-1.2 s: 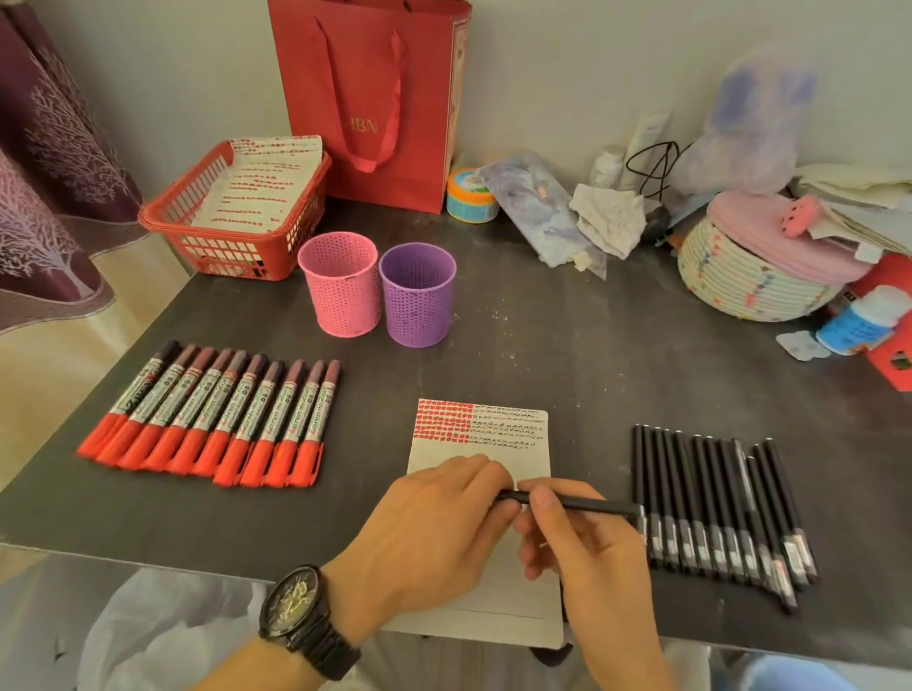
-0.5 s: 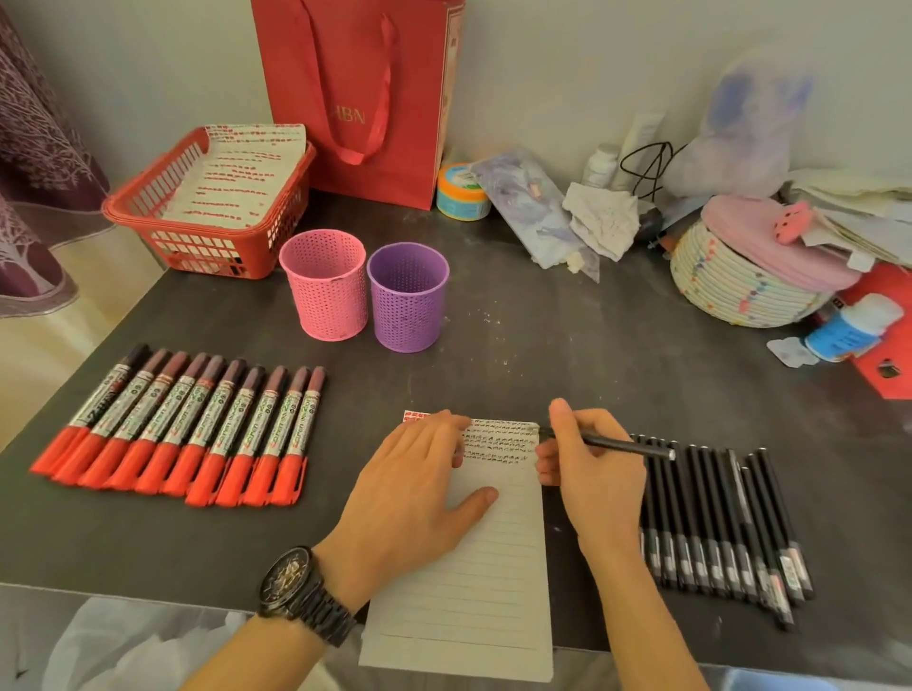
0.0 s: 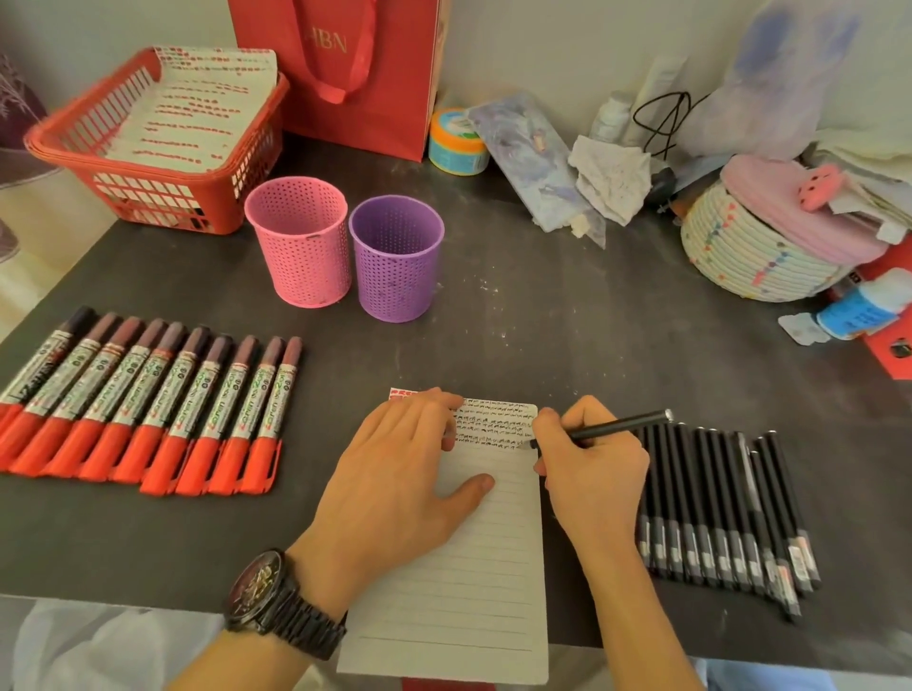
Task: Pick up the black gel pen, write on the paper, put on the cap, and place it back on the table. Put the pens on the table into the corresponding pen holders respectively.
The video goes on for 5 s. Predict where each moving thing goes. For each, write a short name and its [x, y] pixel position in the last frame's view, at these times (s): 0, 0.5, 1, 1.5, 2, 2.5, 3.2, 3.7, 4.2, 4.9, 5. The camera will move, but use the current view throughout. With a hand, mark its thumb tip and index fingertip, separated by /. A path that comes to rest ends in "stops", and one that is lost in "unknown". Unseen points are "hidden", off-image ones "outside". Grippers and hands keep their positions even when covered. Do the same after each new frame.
black gel pen: [598, 430] [620, 434] [617, 455] [651, 475] [704, 498] hidden hidden hidden hidden hidden hidden
pen cap: hidden hidden [460, 438] [487, 452] [603, 495] hidden hidden hidden hidden hidden hidden
bunch of black gel pens: [684, 503] [684, 503] [684, 503] [684, 503] [684, 503] [685, 502] [654, 457] [358, 150] [398, 211] stops
bunch of black gel pens: [771, 516] [771, 516] [771, 516] [771, 516] [771, 516] [787, 521] [763, 511] [545, 163] [424, 217] [426, 228] [426, 228]
bunch of red markers: [83, 396] [83, 396] [83, 396] [83, 396] [83, 396] [83, 396] [83, 396] [83, 396] [83, 396] [116, 395] [99, 392]
bunch of red markers: [224, 415] [224, 415] [224, 415] [224, 415] [224, 415] [224, 415] [224, 415] [224, 415] [224, 415] [249, 411] [250, 416]
left hand: [489, 483]/[448, 452] [475, 453]/[451, 449] [483, 455]/[483, 414] [518, 459]/[522, 431] [617, 516]/[618, 482] [738, 490]/[633, 431] [665, 470]/[648, 441] [365, 62]/[367, 66] [403, 101]/[397, 104] [144, 375]/[41, 344] [130, 383]/[48, 344]
right hand: [546, 413]/[554, 447] [565, 392]/[566, 432] [566, 426]/[568, 444] [594, 446]/[595, 462] [659, 491]/[637, 490] [766, 467]/[818, 488] [741, 454]/[763, 465] [575, 64]/[548, 89] [416, 106]/[418, 114] [129, 383]/[268, 334] [141, 399]/[255, 338]

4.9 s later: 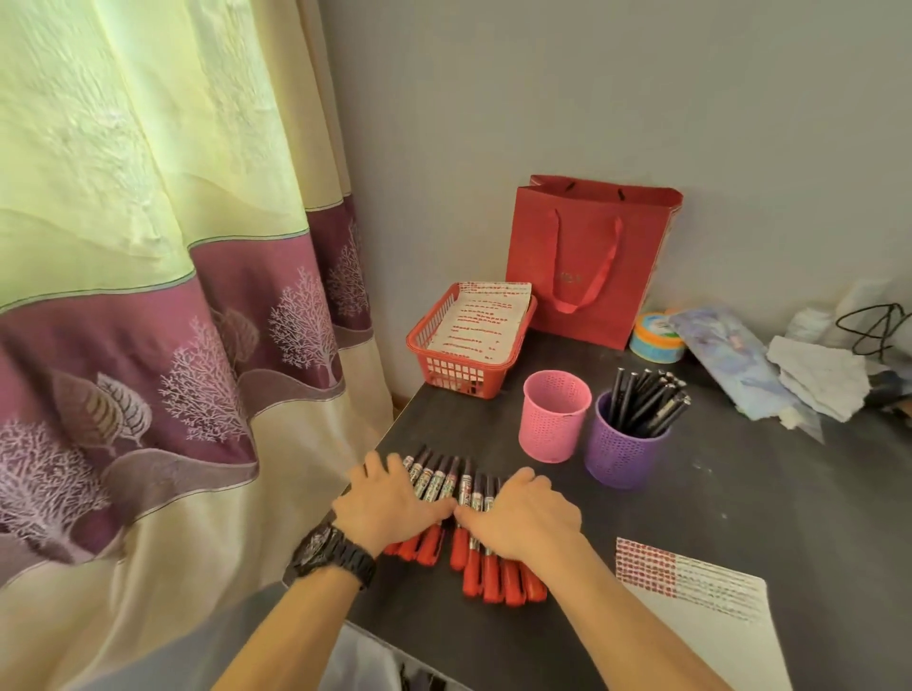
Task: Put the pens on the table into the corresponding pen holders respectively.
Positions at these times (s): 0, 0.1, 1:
bunch of red markers: [420, 506] [409, 501] [531, 339]
bunch of red markers: [493, 539] [491, 543] [599, 351]
left hand: [457, 497]/[394, 463] [443, 500]/[397, 464] [553, 322]/[540, 308]
right hand: [451, 501]/[523, 479] [450, 513]/[514, 481] [601, 300]/[626, 298]

